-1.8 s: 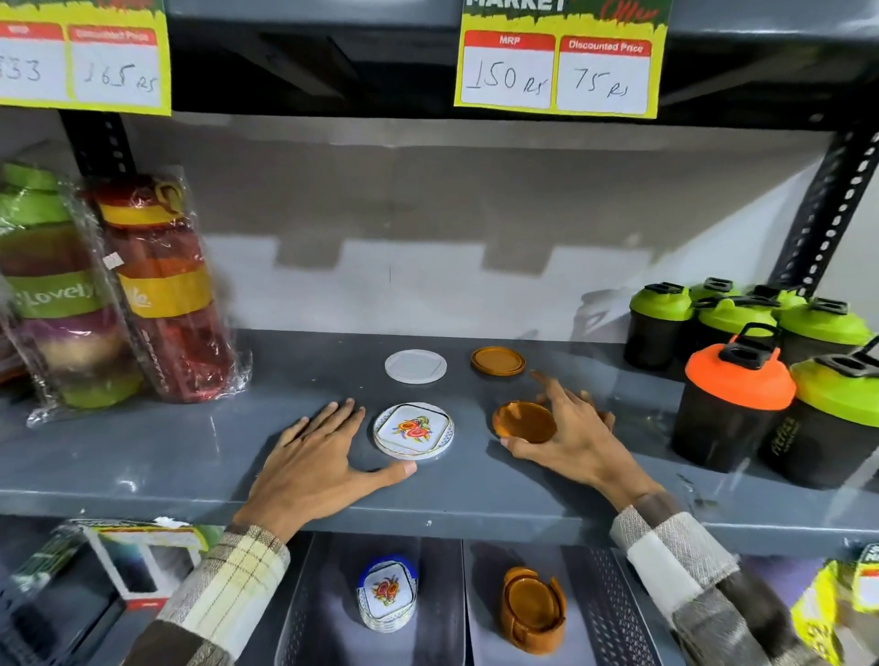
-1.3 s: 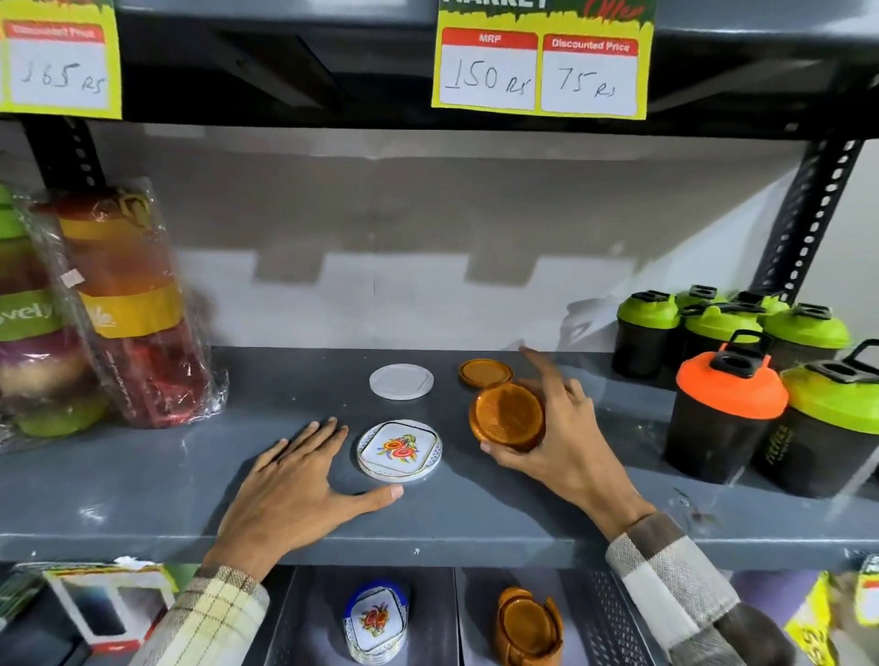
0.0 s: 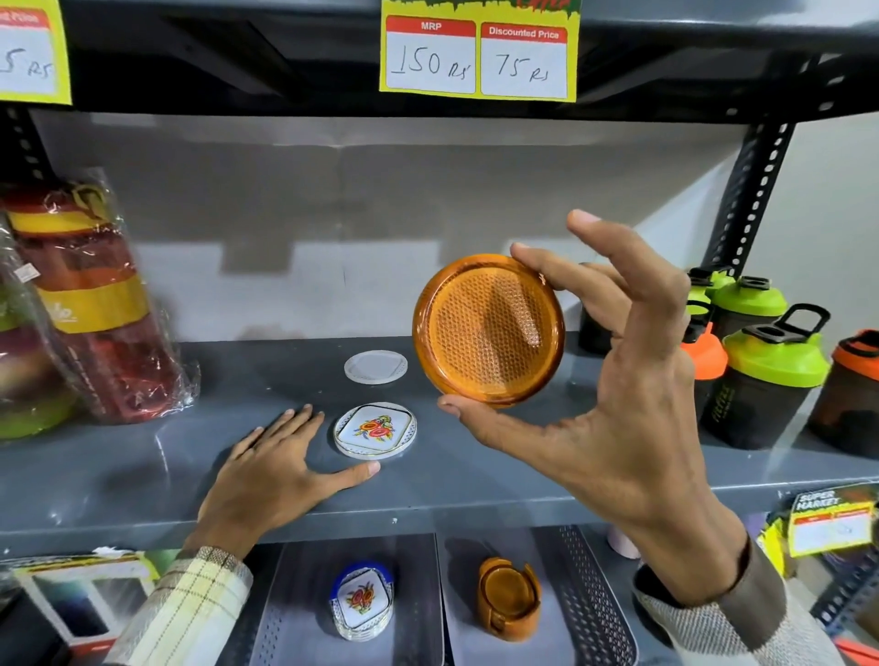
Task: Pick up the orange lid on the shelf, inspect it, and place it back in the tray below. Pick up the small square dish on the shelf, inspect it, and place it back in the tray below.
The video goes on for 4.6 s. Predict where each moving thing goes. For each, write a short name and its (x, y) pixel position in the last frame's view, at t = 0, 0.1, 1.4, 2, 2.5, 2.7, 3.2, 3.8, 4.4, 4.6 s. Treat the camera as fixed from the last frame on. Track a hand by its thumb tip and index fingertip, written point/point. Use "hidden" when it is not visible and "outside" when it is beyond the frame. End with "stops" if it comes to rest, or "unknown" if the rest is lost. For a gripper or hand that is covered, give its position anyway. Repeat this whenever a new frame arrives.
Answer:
round orange lid: (488, 331) (483, 344) (502, 584) stops
white floral dish with square pattern: (375, 430) (375, 430) (375, 430) (375, 430) (375, 430) (375, 430) (375, 430) (375, 430) (382, 410) (400, 380)
right hand: (441, 422)/(562, 237) (438, 436)/(546, 252) (486, 616)/(513, 547) (492, 606)/(511, 552) (491, 588)/(502, 541) (490, 568)/(500, 529) (495, 574)/(502, 525) (370, 440)/(397, 367) (357, 451)/(400, 356) (372, 435)/(422, 323)

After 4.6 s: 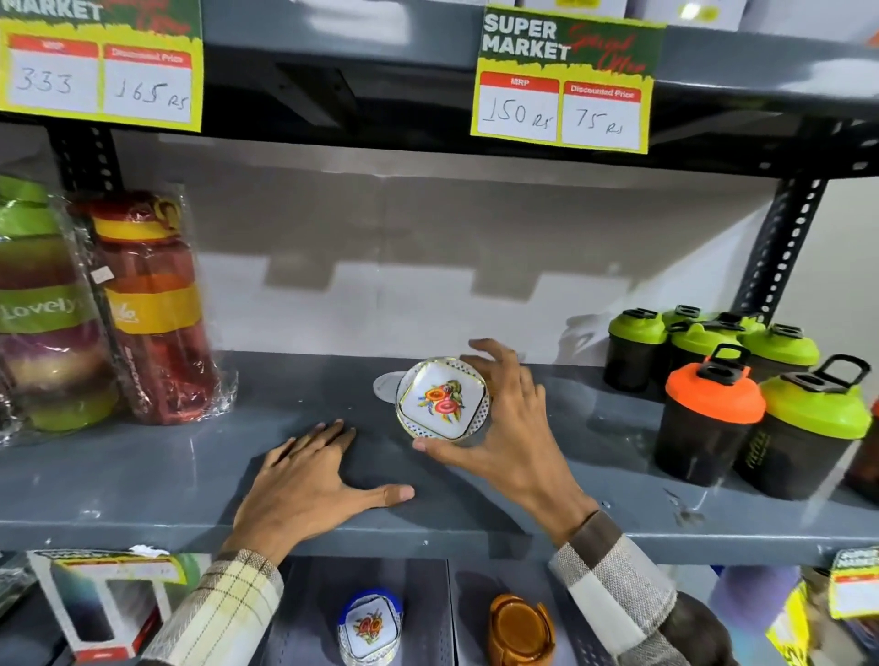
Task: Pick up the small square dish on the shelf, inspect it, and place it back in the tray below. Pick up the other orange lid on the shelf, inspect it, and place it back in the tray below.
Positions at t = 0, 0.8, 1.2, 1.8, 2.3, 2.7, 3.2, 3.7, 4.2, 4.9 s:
white floral dish with square pattern: (442, 401) (542, 359) (499, 425) (389, 665) (362, 655) (364, 645) (367, 624) (377, 622) stops
right hand: (413, 453)/(467, 347) (486, 455)/(634, 286) (466, 522)/(553, 372) outside/(384, 630) outside/(355, 637) outside/(363, 628) outside/(372, 595) (367, 633)/(376, 581) (506, 461)/(543, 407) (465, 389)/(506, 330)

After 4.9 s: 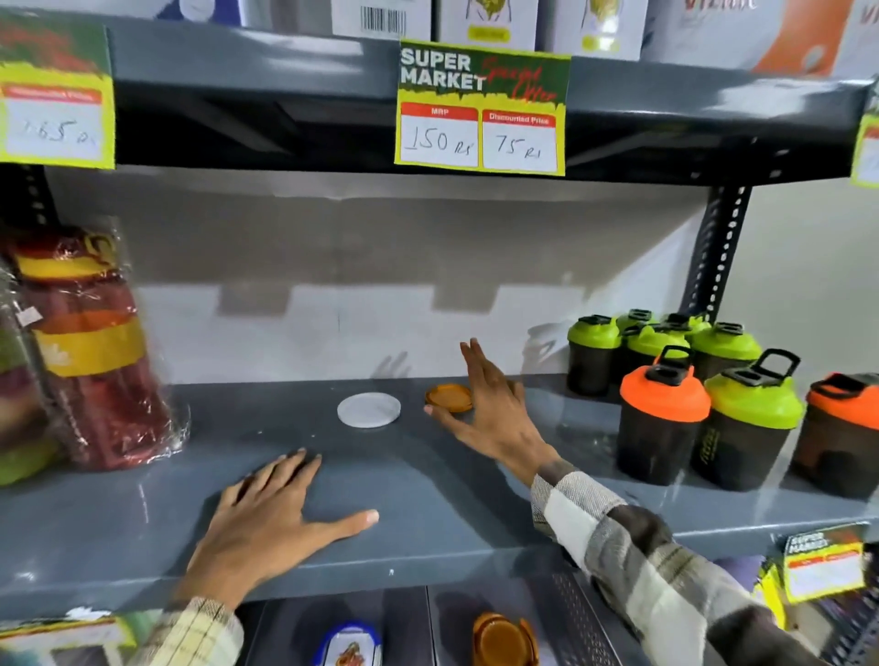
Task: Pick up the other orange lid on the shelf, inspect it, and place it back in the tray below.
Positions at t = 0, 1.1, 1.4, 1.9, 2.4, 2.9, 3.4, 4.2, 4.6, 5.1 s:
round orange lid: (449, 398) (447, 340) (481, 346) (544, 377) (541, 458) outside (507, 665) (504, 636) (504, 643) (495, 650)
right hand: (427, 407)/(465, 344) (434, 396)/(493, 302) (483, 426)/(551, 309) (609, 388)/(479, 383) (598, 473)/(500, 455) outside (527, 653)/(512, 657) (498, 648)/outside (499, 646)/outside (471, 594)/(477, 633)

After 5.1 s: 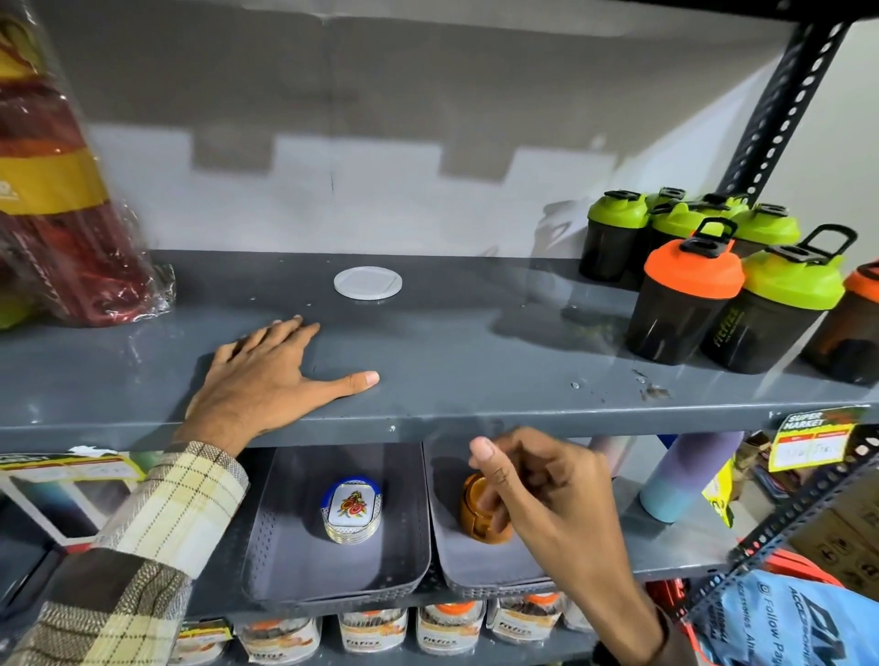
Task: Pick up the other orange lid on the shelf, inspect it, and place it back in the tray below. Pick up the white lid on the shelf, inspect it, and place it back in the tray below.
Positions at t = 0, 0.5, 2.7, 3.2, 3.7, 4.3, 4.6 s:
white lid with floral face: (368, 283) (368, 283) hidden hidden (408, 490) (339, 528) (339, 521)
right hand: (475, 447)/(478, 482) (373, 288)/(394, 273) unknown

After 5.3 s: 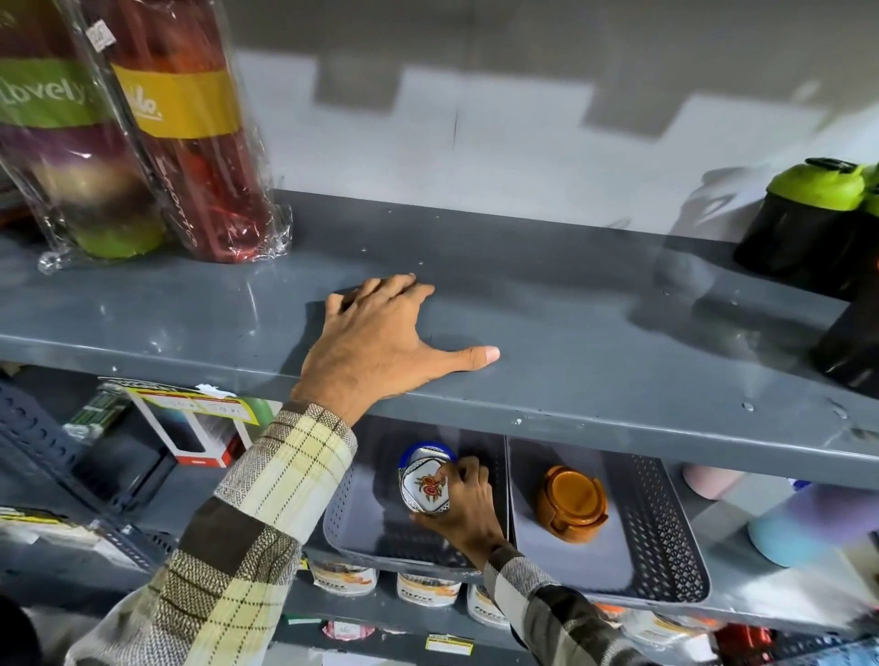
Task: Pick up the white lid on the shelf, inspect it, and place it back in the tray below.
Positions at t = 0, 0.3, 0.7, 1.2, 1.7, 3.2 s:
white lid with floral face: (429, 486) (423, 485) (419, 479) (422, 478) (426, 467) (455, 482)
right hand: (407, 519)/(439, 473) (417, 529)/(428, 443) (425, 524)/(420, 440) (423, 517)/(417, 450) (423, 501)/(424, 443) (563, 528)/(572, 454)

